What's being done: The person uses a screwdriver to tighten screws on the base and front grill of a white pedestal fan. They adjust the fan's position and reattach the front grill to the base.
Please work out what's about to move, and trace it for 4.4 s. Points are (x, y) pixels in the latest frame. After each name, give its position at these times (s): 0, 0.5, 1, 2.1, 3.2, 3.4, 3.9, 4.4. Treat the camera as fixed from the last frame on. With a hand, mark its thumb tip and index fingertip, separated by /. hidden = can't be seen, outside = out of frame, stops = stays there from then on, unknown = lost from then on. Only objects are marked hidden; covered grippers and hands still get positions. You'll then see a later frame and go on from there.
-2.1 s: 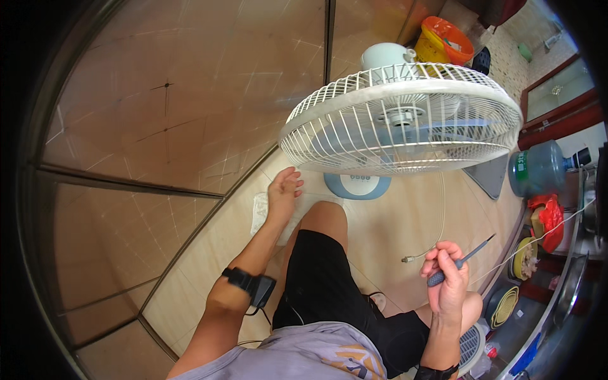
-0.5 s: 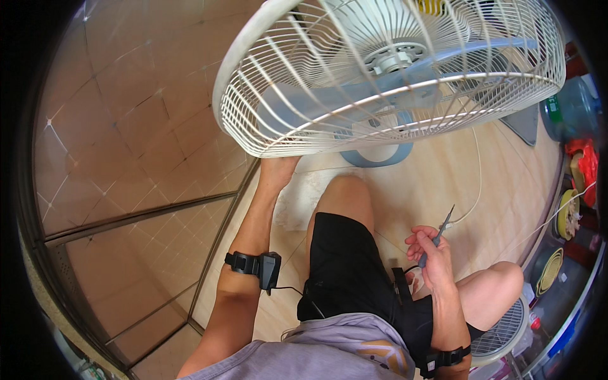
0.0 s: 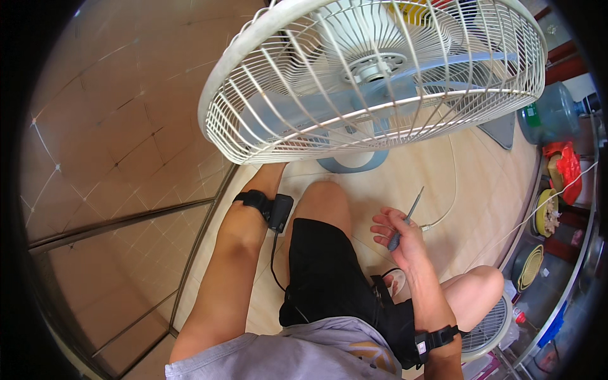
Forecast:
white and blue pedestal fan: (372, 81) (438, 122) (463, 126) (464, 152) (442, 111) (444, 109) (444, 110) (447, 117)
gray-handled screwdriver: (406, 221) (417, 236) (434, 256) (442, 280) (441, 258) (444, 260) (443, 259) (441, 254)
left hand: (304, 143)/(307, 144) (351, 152)/(352, 156) (350, 136)/(346, 122) (418, 216)/(418, 215) (418, 199)/(425, 199) (419, 200)/(425, 199) (418, 204)/(423, 202) (418, 206)/(422, 207)
right hand: (392, 214)/(383, 213) (402, 229)/(396, 226) (427, 241)/(422, 239) (441, 284)/(443, 269) (436, 268)/(442, 259) (439, 270)/(440, 267) (439, 269)/(442, 261) (425, 274)/(436, 265)

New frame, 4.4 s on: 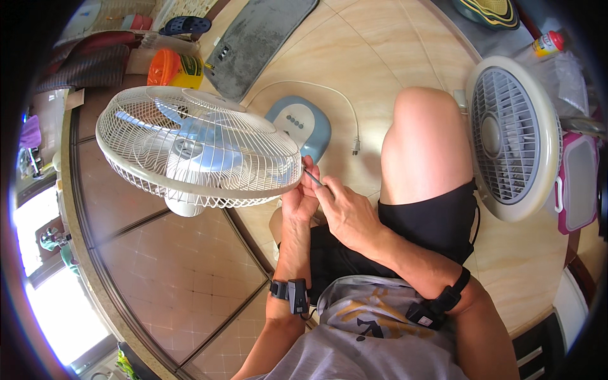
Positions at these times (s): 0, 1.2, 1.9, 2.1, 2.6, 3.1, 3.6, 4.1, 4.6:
white and blue pedestal fan: (204, 152) (207, 142) (205, 141) (205, 141) (205, 141) (204, 143) (230, 131) (259, 103) (259, 107)
gray-handled screwdriver: (314, 180) (321, 178) (321, 178) (320, 178) (320, 177) (316, 174) (324, 180) (323, 186) (329, 181)
left hand: (292, 167)/(299, 160) (296, 160)/(301, 154) (294, 159)/(300, 153) (295, 160)/(300, 153) (295, 160)/(299, 154) (297, 161)/(303, 154) (312, 161)/(319, 151) (318, 158)/(326, 146) (317, 160)/(325, 148)
right hand: (329, 203)/(323, 190) (326, 187)/(327, 180) (328, 189)/(326, 180) (328, 189)/(327, 179) (328, 189)/(326, 180) (324, 196)/(316, 180) (332, 190)/(333, 183) (326, 191)/(322, 178) (328, 190)/(332, 176)

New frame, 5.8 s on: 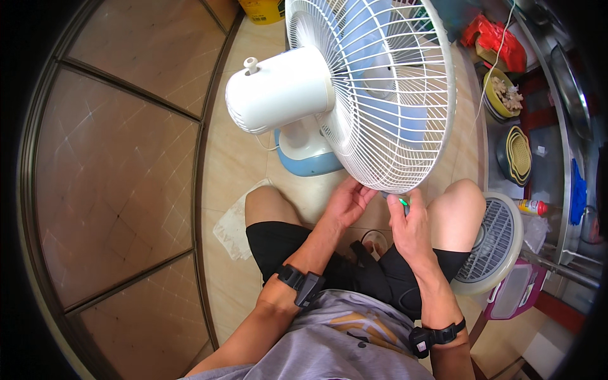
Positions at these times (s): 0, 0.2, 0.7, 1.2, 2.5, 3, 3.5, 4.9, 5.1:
white and blue pedestal fan: (349, 95) (352, 93) (353, 94) (347, 94) (347, 94) (348, 93) (347, 95) (349, 77) (349, 77)
gray-handled screwdriver: (397, 199) (385, 201) (393, 200) (388, 203) (390, 201) (386, 199) (382, 197) (465, 178) (462, 119)
left hand: (358, 173)/(368, 169) (359, 172)/(370, 169) (360, 173)/(369, 169) (359, 173)/(368, 168) (359, 172)/(369, 167) (360, 173)/(370, 168) (360, 173)/(369, 167) (304, 168)/(307, 162) (377, 126)/(349, 62)
right hand: (389, 203)/(396, 195) (386, 208)/(395, 195) (392, 201)/(396, 197) (388, 206)/(394, 196) (386, 207)/(390, 197) (384, 206)/(383, 199) (384, 204)/(386, 190) (449, 194)/(442, 190) (450, 127)/(450, 94)

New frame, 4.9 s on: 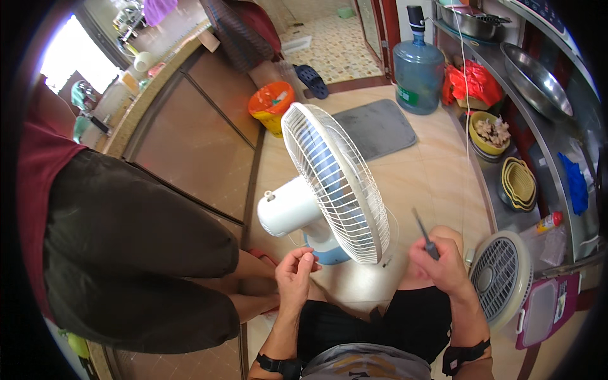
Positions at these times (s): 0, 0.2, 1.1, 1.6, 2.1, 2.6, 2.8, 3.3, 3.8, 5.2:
white and blue pedestal fan: (325, 195) (325, 195) (324, 193) (313, 197) (313, 197) (309, 194) (318, 197) (355, 191) (380, 183) (410, 183)
gray-handled screwdriver: (426, 237) (395, 201) (359, 209) (422, 198) (407, 225) (402, 229) (434, 241) (441, 267) (444, 288) (480, 180)
left hand: (311, 255)/(315, 251) (332, 225)/(309, 195) (360, 194)/(302, 157) (308, 241)/(297, 233) (311, 230)/(296, 222) (302, 249)/(289, 242) (301, 258)/(289, 251) (348, 220)/(340, 214) (360, 196)/(354, 193) (402, 247)/(390, 233)
right hand: (412, 254)/(409, 252) (385, 210)/(382, 187) (365, 218)/(364, 180) (417, 210)/(413, 203) (410, 232)/(410, 228) (408, 237)/(409, 237) (432, 250)/(436, 251) (437, 274)/(440, 277) (437, 294)/(440, 297) (470, 184)/(468, 159)

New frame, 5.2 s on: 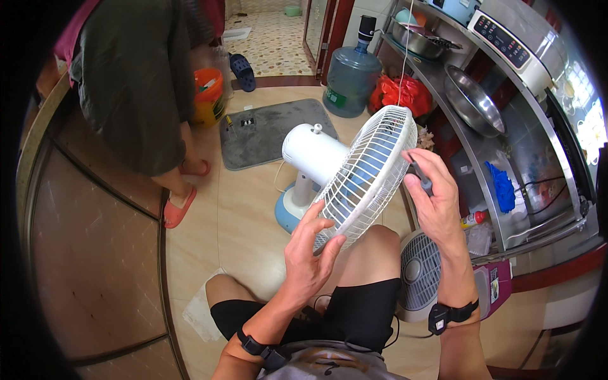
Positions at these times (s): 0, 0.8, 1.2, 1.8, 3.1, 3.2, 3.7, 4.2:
white and blue pedestal fan: (350, 176) (361, 174) (367, 177) (373, 174) (352, 182) stops
gray-handled screwdriver: (421, 176) (403, 191) (398, 189) (396, 190) (421, 98) stops
left hand: (342, 238)/(331, 225) (339, 234)/(332, 228) (337, 235)/(330, 227) (336, 236)/(329, 228) (352, 252)/(322, 205) (351, 251)/(323, 206) (352, 252)/(323, 206) (346, 251)/(318, 205)
right hand: (411, 179)/(410, 157) (391, 196)/(397, 165) (392, 194)/(396, 168) (388, 198)/(398, 168) (407, 111)/(400, 108) stops

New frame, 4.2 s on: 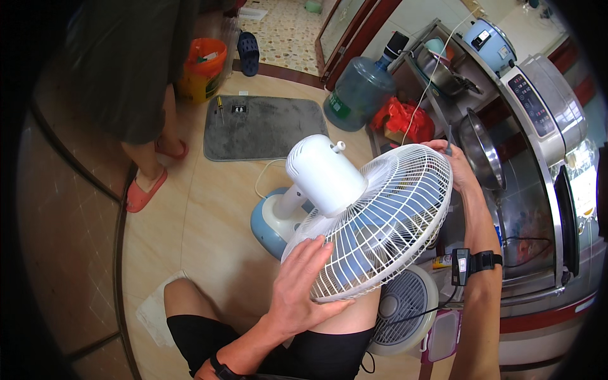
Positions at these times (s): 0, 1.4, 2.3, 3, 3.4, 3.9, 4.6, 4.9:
white and blue pedestal fan: (354, 214) (354, 214) (321, 215) (286, 195) (335, 209) (333, 208) (328, 212) (325, 211)
gray-handled screwdriver: (448, 144) hidden (436, 179) (369, 246) (352, 252) (342, 256) (358, 228) (351, 230)
left hand: (347, 297)/(328, 244) (278, 259)/(305, 259) (232, 236)/(250, 235) (185, 226)/(189, 235) (355, 256)/(378, 233) (353, 232)/(364, 219) (358, 222)/(368, 212) (357, 221)/(368, 210)
right hand: (430, 153)/(425, 146) (420, 148)/(414, 144) (418, 189)/(414, 183) (361, 243)/(373, 228) (352, 243)/(368, 229) (351, 240)/(363, 228) (350, 231)/(350, 224) (345, 233)/(348, 223)

